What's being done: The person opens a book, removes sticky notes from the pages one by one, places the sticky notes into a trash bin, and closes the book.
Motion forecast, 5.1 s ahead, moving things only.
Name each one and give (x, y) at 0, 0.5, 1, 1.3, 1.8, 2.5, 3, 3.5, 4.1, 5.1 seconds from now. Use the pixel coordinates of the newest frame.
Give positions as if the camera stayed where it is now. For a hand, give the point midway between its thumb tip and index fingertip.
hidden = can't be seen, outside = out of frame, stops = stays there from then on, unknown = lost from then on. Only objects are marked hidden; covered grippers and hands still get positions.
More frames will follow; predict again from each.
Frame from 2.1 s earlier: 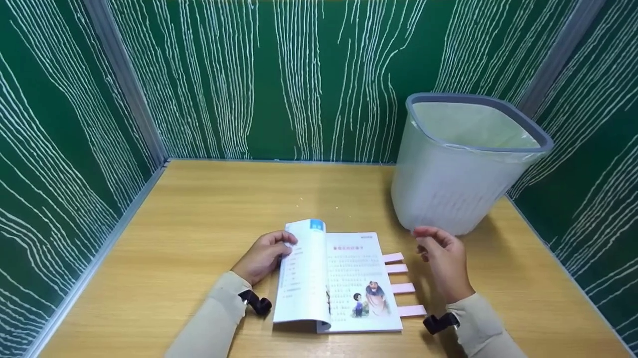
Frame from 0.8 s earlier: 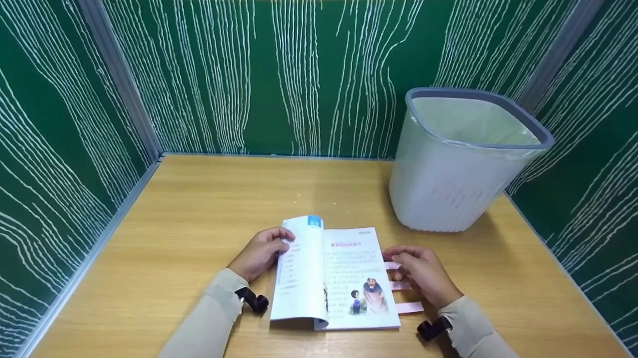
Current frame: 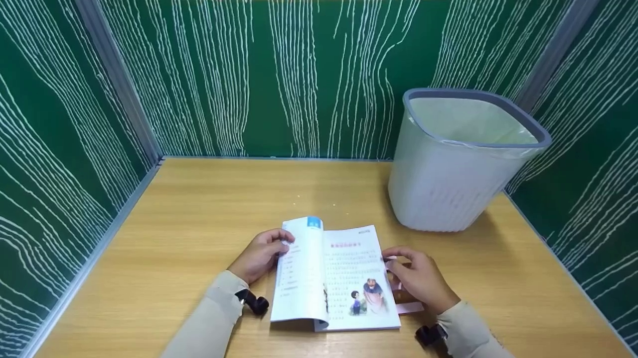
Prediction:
green square sticky note: hidden hidden hidden (356, 286) (356, 286) (356, 286) (356, 286) (355, 285) (353, 279) (355, 271)
left hand: (305, 243) (305, 243) (305, 243) (305, 243) (305, 239) (310, 239) (307, 237) (300, 231) (306, 234) (306, 235)
right hand: (398, 257) (397, 257) (394, 250) (383, 261) (357, 289) (339, 299) (356, 288) (360, 285) (369, 277) (378, 268)

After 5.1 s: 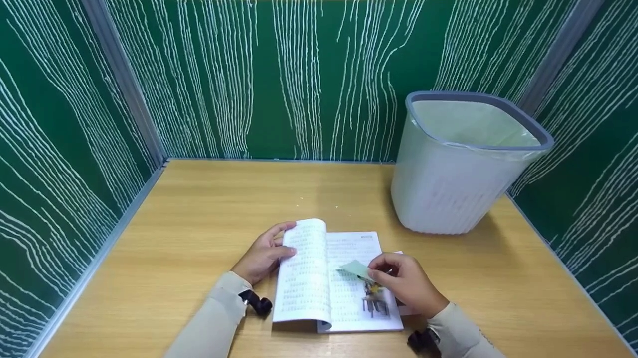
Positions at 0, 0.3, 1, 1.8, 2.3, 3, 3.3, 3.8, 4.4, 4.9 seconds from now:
green square sticky note: (357, 271) (360, 266) (363, 264) (365, 261) (385, 238) (406, 215) (420, 200) (426, 174) (446, 146) (458, 133)
right hand: (380, 269) (384, 266) (387, 260) (394, 252) (412, 237) (432, 215) (444, 201) (452, 179) (463, 160) (473, 149)

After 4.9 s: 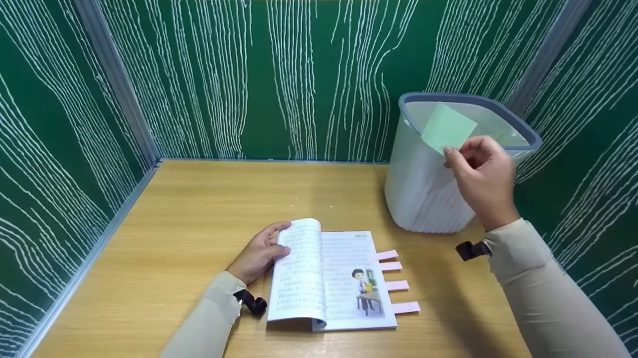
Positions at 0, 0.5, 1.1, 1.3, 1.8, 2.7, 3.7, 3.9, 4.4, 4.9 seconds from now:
green square sticky note: (449, 129) (471, 119) hidden hidden hidden hidden hidden hidden hidden hidden
right hand: (463, 148) (474, 139) (478, 137) (479, 137) (462, 156) (409, 238) (401, 259) (400, 261) (404, 265) (406, 263)

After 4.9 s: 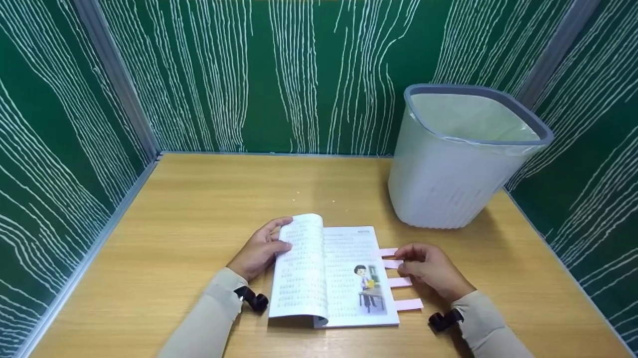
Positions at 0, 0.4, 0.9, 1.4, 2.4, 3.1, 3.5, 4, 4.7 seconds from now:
pink sticky tab: (389, 252) (390, 251) (389, 250) (389, 250) (392, 247) (399, 221) (417, 206) (427, 183) (448, 143)
right hand: (409, 260) (410, 250) (410, 251) (410, 251) (413, 247) (423, 228) (441, 216) (455, 192) (478, 153)

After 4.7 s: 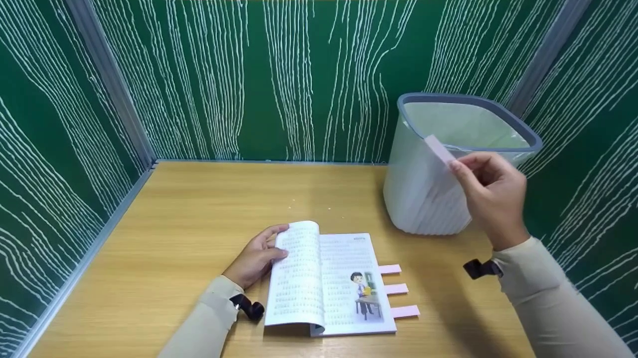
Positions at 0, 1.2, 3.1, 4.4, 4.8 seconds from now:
pink sticky tab: (440, 151) (430, 138) hidden hidden hidden
right hand: (469, 161) (495, 129) (417, 268) (398, 258) (396, 265)

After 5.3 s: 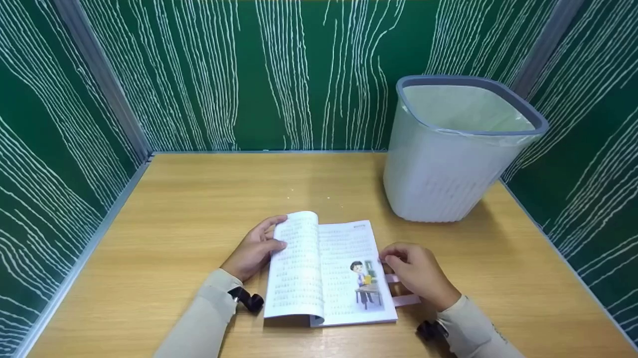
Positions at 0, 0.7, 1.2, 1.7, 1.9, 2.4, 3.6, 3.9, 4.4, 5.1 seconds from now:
green square sticky note: hidden hidden (346, 286) (346, 286) (346, 286) (346, 286) (344, 283) (343, 280) (341, 275) (343, 269)
right hand: (396, 254) (380, 247) (346, 261) (334, 282) (330, 287) (335, 280) (343, 285) (345, 279) (346, 264) (353, 261)

